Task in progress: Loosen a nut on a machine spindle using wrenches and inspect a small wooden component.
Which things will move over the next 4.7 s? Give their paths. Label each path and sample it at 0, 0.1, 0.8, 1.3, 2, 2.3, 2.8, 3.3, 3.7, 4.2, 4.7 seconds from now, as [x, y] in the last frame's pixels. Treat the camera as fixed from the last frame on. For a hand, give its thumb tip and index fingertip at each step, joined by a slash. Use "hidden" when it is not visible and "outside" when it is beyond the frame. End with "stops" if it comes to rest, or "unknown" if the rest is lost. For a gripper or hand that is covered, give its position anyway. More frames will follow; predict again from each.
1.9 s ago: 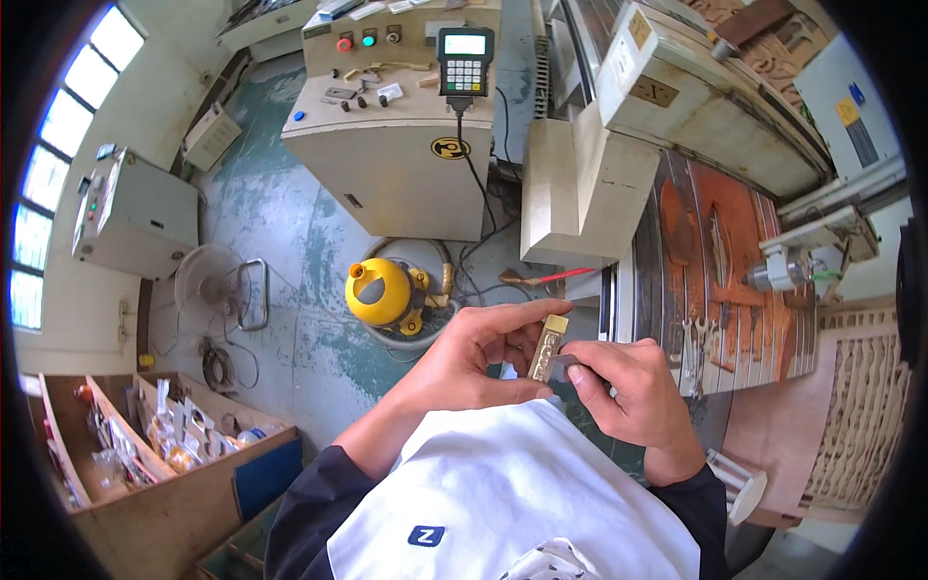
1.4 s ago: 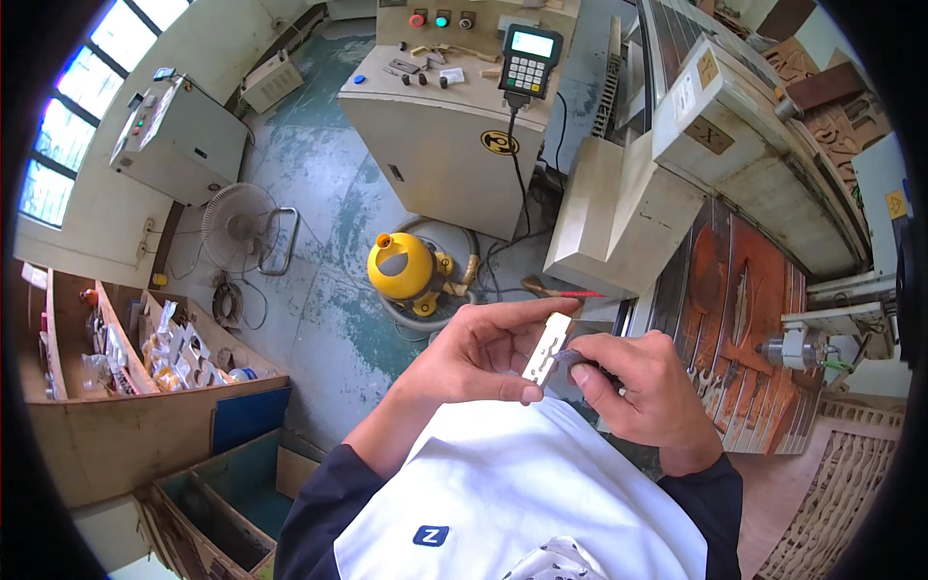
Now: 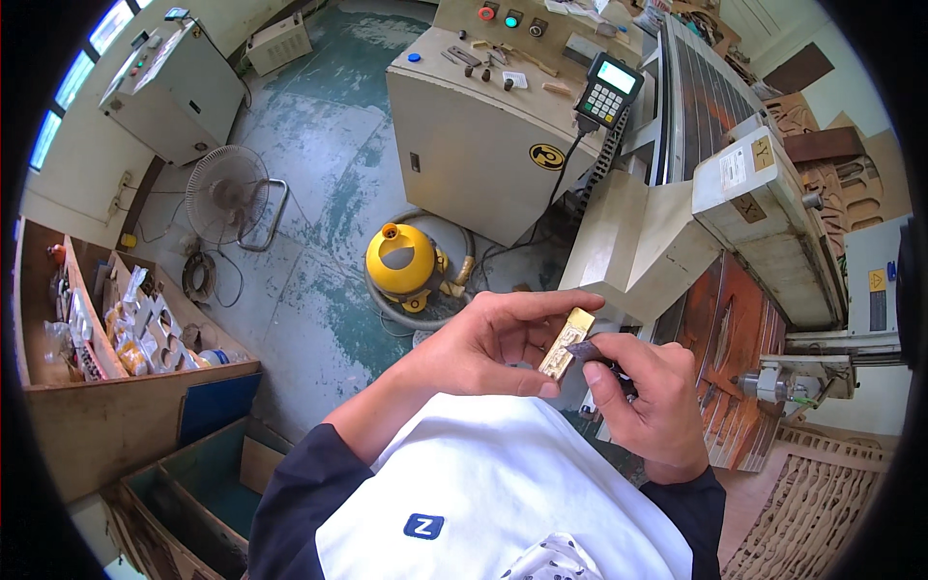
small engraved brass block: [567, 344] [570, 338] [593, 345] [583, 334] [581, 352] [579, 355] [576, 374] [572, 391] [559, 413] [547, 432] [545, 451]
folded gray sandpaper strip: [597, 361] [606, 354] [630, 345] [630, 340] [616, 363] [613, 362] [608, 368] [605, 397] [589, 416] [584, 435] [570, 461]
left hand: [561, 396]/[597, 298] [562, 391]/[600, 294] [589, 398]/[615, 301] [583, 385]/[602, 293] [586, 405]/[607, 309] [584, 408]/[604, 315] [582, 423]/[607, 337] [575, 440]/[602, 351] [562, 455]/[591, 373] [544, 470]/[575, 395] [537, 481]/[569, 417]
right hand: [591, 369]/[592, 352] [600, 366]/[601, 346] [621, 350]/[616, 345] [619, 345]/[619, 338] [605, 363]/[607, 350] [602, 367]/[603, 353] [597, 383]/[592, 373] [592, 400]/[594, 389] [579, 415]/[582, 406] [565, 444]/[569, 437] [562, 463]/[568, 459]

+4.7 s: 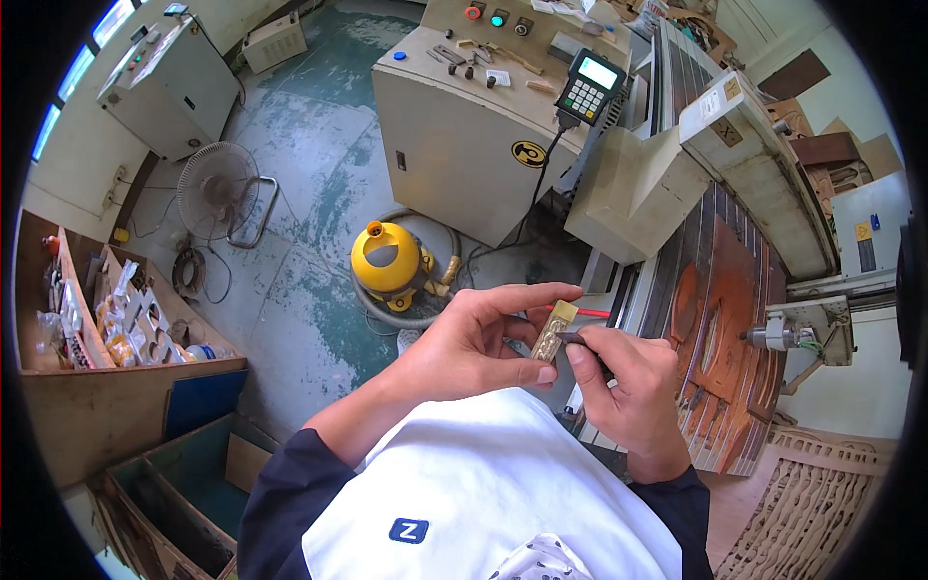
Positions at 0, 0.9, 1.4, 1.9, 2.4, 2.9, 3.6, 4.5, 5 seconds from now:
small engraved brass block: [554, 332] [535, 332] [533, 349] [530, 354] [525, 348] [543, 339] [564, 316] [593, 274] [596, 236]
folded gray sandpaper strip: [586, 345] [581, 346] [597, 357] [560, 384] [555, 376] [568, 365] [591, 342] [628, 306] [627, 264]
left hand: [550, 374]/[576, 287] [522, 327]/[526, 301] [525, 368]/[539, 338] [527, 378]/[542, 345] [525, 366]/[537, 334] [538, 352]/[548, 328] [557, 326]/[571, 303] [589, 288]/[597, 263] [591, 246]/[594, 224]
right hand: [576, 350]/[583, 342] [549, 353]/[569, 334] [569, 365]/[580, 345] [550, 384]/[554, 375] [550, 375]/[550, 367] [562, 372]/[568, 360] [581, 347]/[572, 357] [620, 304]/[614, 305] [614, 266]/[618, 262]

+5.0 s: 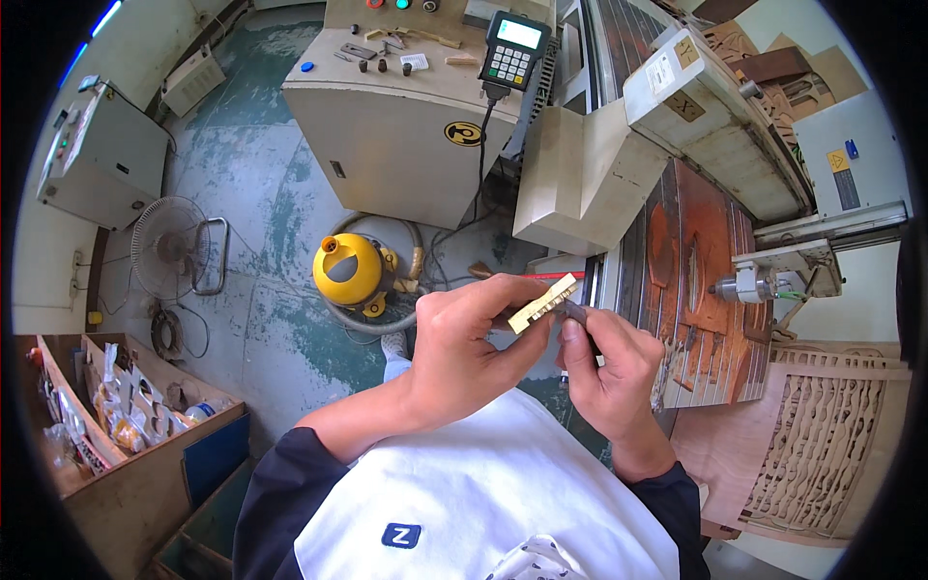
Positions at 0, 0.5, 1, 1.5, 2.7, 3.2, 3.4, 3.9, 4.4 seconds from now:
small engraved brass block: [544, 303] [545, 269] [555, 248] [569, 236] [564, 242] [561, 243] [562, 242] [565, 245] [566, 255]
folded gray sandpaper strip: [581, 320] [583, 287] [591, 308] [617, 288] [623, 251] [610, 259] [605, 262] [606, 266] hidden
left hand: [539, 314]/[540, 291] [541, 278]/[543, 252] [550, 262]/[555, 233] [568, 246]/[571, 229] [566, 254]/[566, 234] [566, 248]/[567, 240] [566, 245]/[566, 241] [561, 245]/[568, 247] [559, 245]/[572, 257]
right hand: [568, 325]/[572, 319] [567, 292]/[562, 300] [583, 272]/[570, 297] [613, 251]/[595, 271] [609, 249]/[613, 269] [605, 259]/[599, 272] [593, 268]/[596, 276] [603, 264]/[600, 276] unknown

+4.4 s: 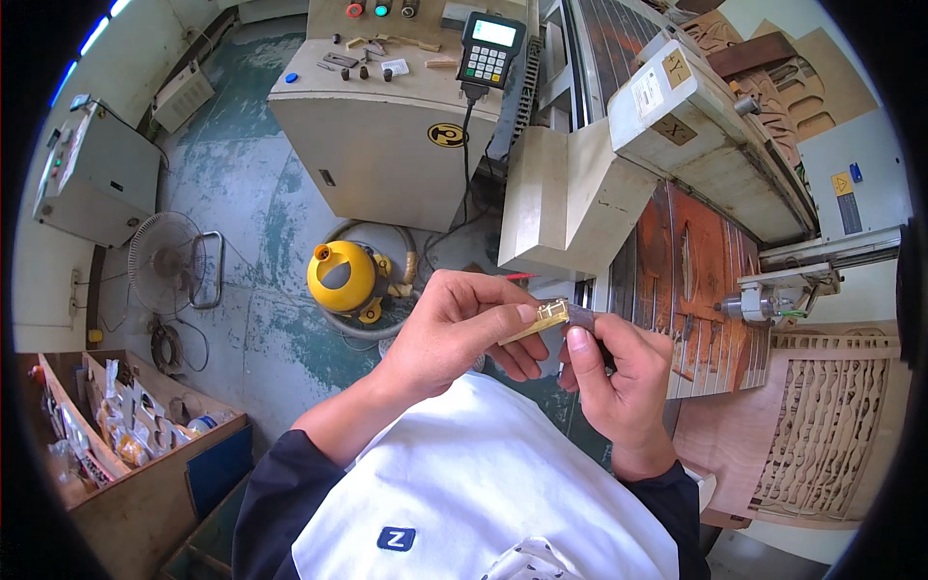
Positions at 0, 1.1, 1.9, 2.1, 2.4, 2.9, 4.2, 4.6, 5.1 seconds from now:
small engraved brass block: [536, 319] [533, 335] [530, 354] [528, 361] [528, 377] [512, 379] [513, 459] [515, 471] [515, 480]
folded gray sandpaper strip: hidden [569, 355] [558, 374] [553, 398] [554, 434] [567, 450] [546, 487] [528, 488] [522, 489]
left hand: [528, 311]/[544, 318] [534, 344]/[537, 326] [530, 367]/[529, 349] [527, 374]/[529, 355] [527, 391]/[529, 369] [513, 382]/[520, 370] [498, 467]/[504, 435] [496, 482]/[505, 451] [496, 489]/[503, 469]

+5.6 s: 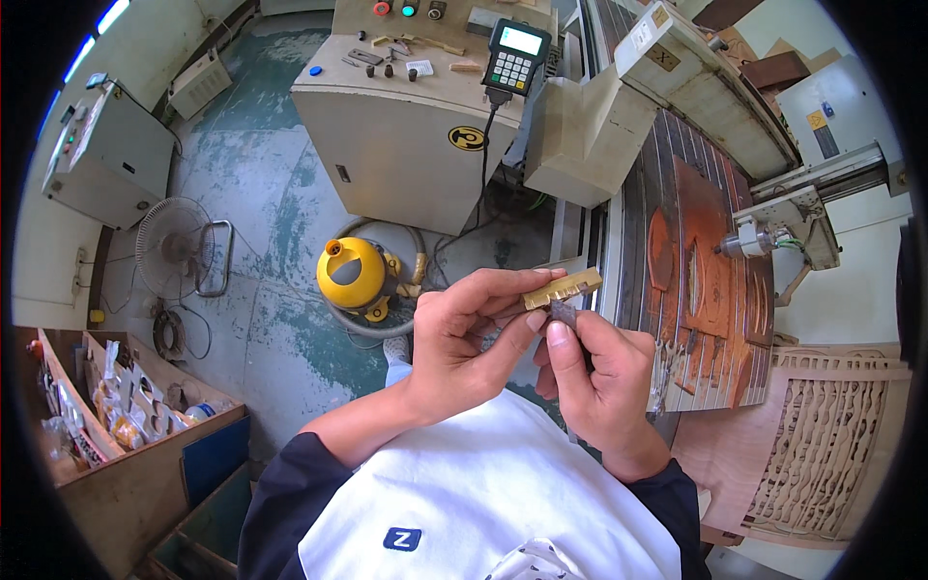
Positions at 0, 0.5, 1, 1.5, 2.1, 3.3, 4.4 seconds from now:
small engraved brass block: [563, 289] [560, 265] [554, 244] [557, 217] [554, 176] [544, 127] [561, 111]
folded gray sandpaper strip: [567, 320] [567, 307] [557, 304] [568, 299] [559, 234] [551, 176] [600, 149]
left hand: [534, 317]/[544, 282] [528, 301]/[535, 263] [520, 274]/[534, 235] [523, 245]/[531, 211] [526, 207]/[533, 171] [520, 157]/[526, 125] [532, 117]/[543, 99]
right hand: [553, 327]/[557, 350] [551, 309]/[550, 332] [549, 283]/[536, 311] [555, 251]/[535, 285] [553, 210]/[544, 239] [540, 154]/[541, 183] [594, 118]/[576, 137]

